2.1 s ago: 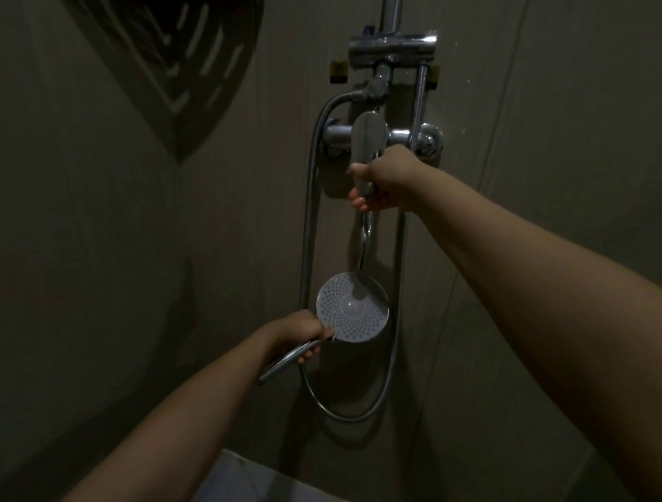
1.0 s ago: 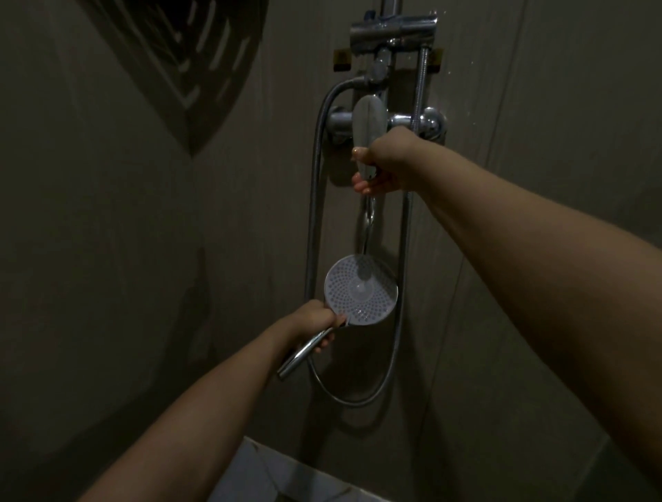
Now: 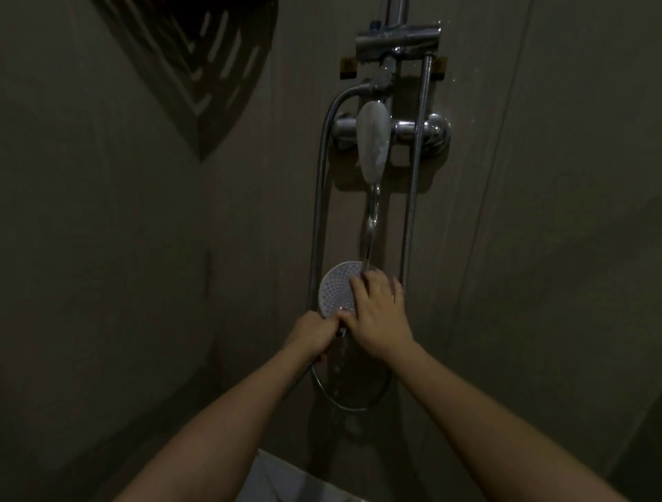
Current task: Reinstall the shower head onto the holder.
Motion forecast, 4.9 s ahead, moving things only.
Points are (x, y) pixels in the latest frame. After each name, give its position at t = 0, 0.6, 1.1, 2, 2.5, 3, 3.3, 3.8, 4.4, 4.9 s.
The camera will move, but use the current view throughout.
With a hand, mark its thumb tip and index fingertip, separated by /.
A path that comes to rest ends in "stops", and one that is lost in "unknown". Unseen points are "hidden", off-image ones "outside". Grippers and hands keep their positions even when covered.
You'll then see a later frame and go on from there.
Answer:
round chrome shower head: (343, 294) (351, 318) (345, 291) (332, 297) (345, 298) (351, 293) (346, 296) (325, 313) (283, 292) (342, 288)
left hand: (340, 308)/(337, 334) (345, 311)/(338, 337) (336, 305)/(347, 325) (295, 270)/(330, 270) (323, 275)/(307, 269) (333, 268)/(310, 260) (320, 264)/(315, 267) (316, 285)/(326, 289) (269, 280)/(264, 283) (349, 288)/(328, 252)
right hand: (338, 308)/(354, 277) (330, 272)/(342, 268) (362, 266)/(371, 269) (366, 326)/(355, 287) (359, 318)/(365, 313) (370, 315)/(371, 306) (370, 316)/(370, 305) (348, 330)/(345, 314) (334, 350)/(347, 338) (360, 328)/(364, 320)

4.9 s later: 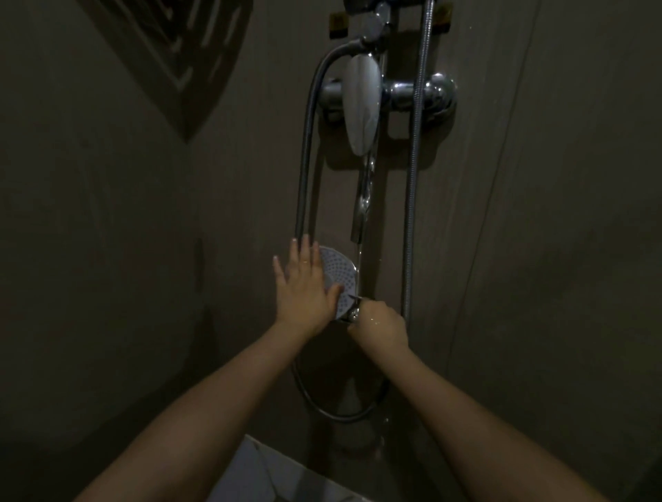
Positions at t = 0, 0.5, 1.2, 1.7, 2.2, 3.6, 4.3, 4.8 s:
round chrome shower head: (334, 277) (345, 292) (343, 257) (321, 275) (340, 294) (270, 239) (218, 76) outside
left hand: (341, 277)/(318, 237) (338, 264)/(325, 252) (332, 283)/(355, 282) (336, 302)/(333, 299) (338, 319)/(324, 312) (285, 276)/(289, 271) (255, 143)/(255, 139) outside
right hand: (354, 321)/(359, 313) (375, 309)/(373, 303) (342, 302)/(349, 296) (326, 323)/(332, 306) (329, 172)/(328, 189) (295, 333)/(299, 323) (222, 200)/(218, 194) outside

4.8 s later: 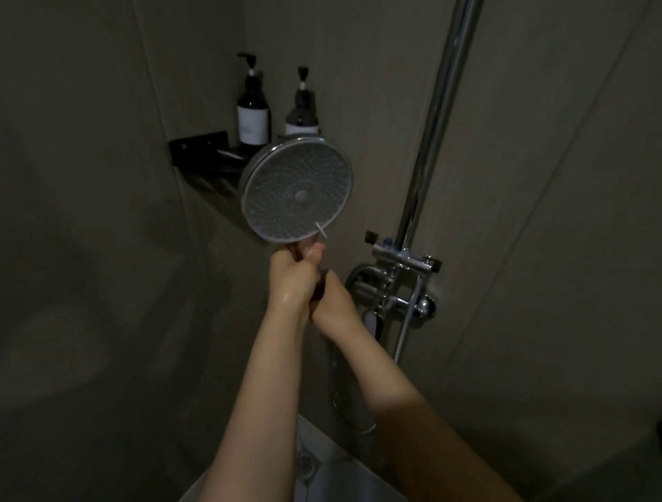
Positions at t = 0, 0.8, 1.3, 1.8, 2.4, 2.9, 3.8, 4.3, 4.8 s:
round chrome shower head: (299, 194) (358, 145) (341, 136) (349, 133) (358, 130) (304, 121) (180, 115) (175, 151) (195, 133)
flexible metal shower hose: (362, 431) (362, 431) (385, 361) (391, 361) (395, 356) (396, 336) (363, 338) (359, 345) (358, 342)
left hand: (316, 243)/(313, 239) (366, 196)/(344, 182) (356, 184)/(343, 176) (364, 181)/(347, 171) (370, 177)/(355, 165) (339, 167)/(324, 164) (266, 150)/(265, 144) (268, 176)/(267, 167) (280, 168)/(279, 163)
right hand: (296, 293)/(305, 283) (428, 293)/(423, 298) (409, 296)/(405, 292) (409, 265)/(425, 260) (416, 252)/(421, 251) (405, 181)/(406, 176) (349, 221)/(334, 215) (343, 240)/(340, 226) (345, 230)/(349, 235)

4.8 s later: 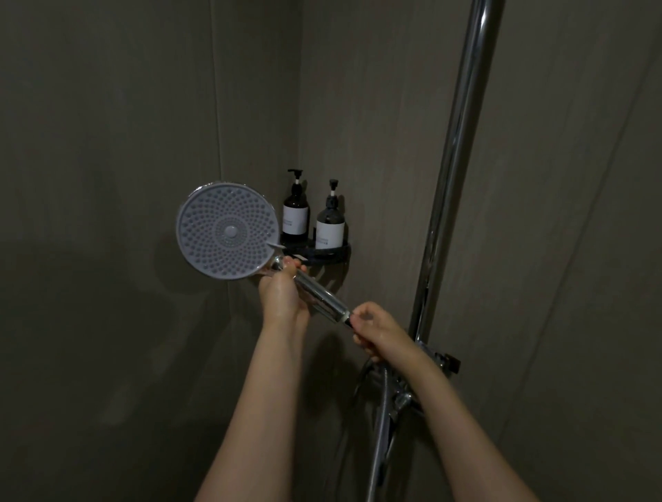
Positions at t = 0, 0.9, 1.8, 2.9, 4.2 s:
round chrome shower head: (231, 233) (215, 251) (246, 226) (251, 236) (253, 241)
flexible metal shower hose: (381, 445) (383, 457) (391, 452) (389, 452) (394, 453)
left hand: (294, 261)/(293, 257) (281, 268)/(281, 266) (305, 262)/(304, 257) (311, 266)/(311, 262) (310, 270)/(310, 267)
right hand: (346, 318)/(348, 324) (345, 325)/(340, 309) (351, 321)/(345, 335) (364, 322)/(356, 335) (357, 334)/(352, 344)

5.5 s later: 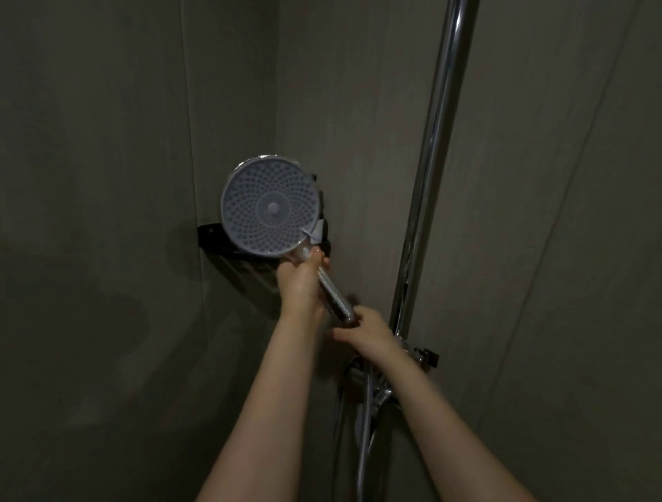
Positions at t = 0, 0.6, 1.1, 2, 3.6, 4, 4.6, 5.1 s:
round chrome shower head: (273, 210) (286, 206) (274, 223) (294, 270) (321, 311) (312, 307) (298, 306) (297, 320)
flexible metal shower hose: (364, 450) (350, 454) (359, 464) (358, 499) outside outside outside outside
left hand: (320, 251)/(317, 248) (323, 248)/(321, 261) (324, 265)/(314, 284) (323, 312)/(320, 322) (337, 352)/(332, 359) (330, 349)/(324, 357) (316, 352)/(310, 358) (309, 367)/(306, 372)
right hand: (325, 332)/(333, 324) (322, 332)/(327, 329) (309, 361)/(321, 354) (330, 385)/(330, 384) (368, 370)/(366, 375) (376, 366)/(365, 376) (382, 368)/(371, 373) (380, 380)/(367, 377)

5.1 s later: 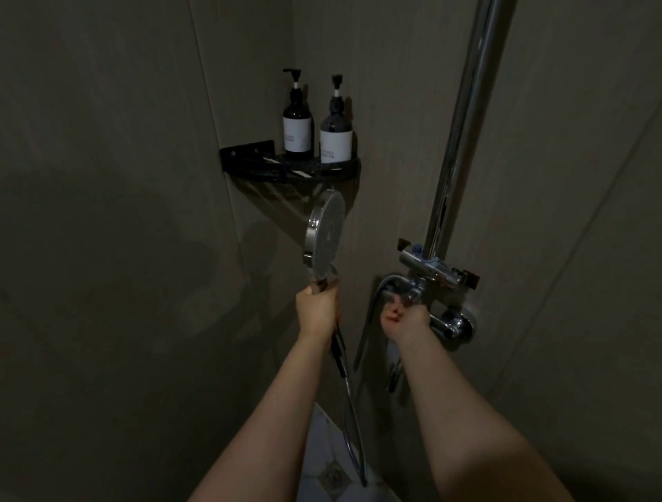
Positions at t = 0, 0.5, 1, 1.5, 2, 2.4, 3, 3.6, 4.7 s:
round chrome shower head: (325, 238) (330, 234) (339, 247) (342, 248) (340, 250) (338, 251) (340, 253) (338, 257) (326, 255)
flexible metal shower hose: (363, 476) (361, 467) (352, 481) (367, 473) (353, 484) (357, 489) (358, 487) (354, 492) (352, 484)
chrome faucet lever: (392, 352) (397, 338) stops
left hand: (339, 285)/(335, 289) (337, 283)/(341, 288) (337, 291)/(343, 298) (342, 292)/(346, 298) (336, 297)/(340, 303) (335, 300)/(341, 307) (335, 301)/(339, 309) (335, 308)/(340, 314) (320, 303)/(325, 309)
right hand: (413, 301)/(399, 297) (393, 335)/(385, 351) (397, 348)/(397, 353) stops

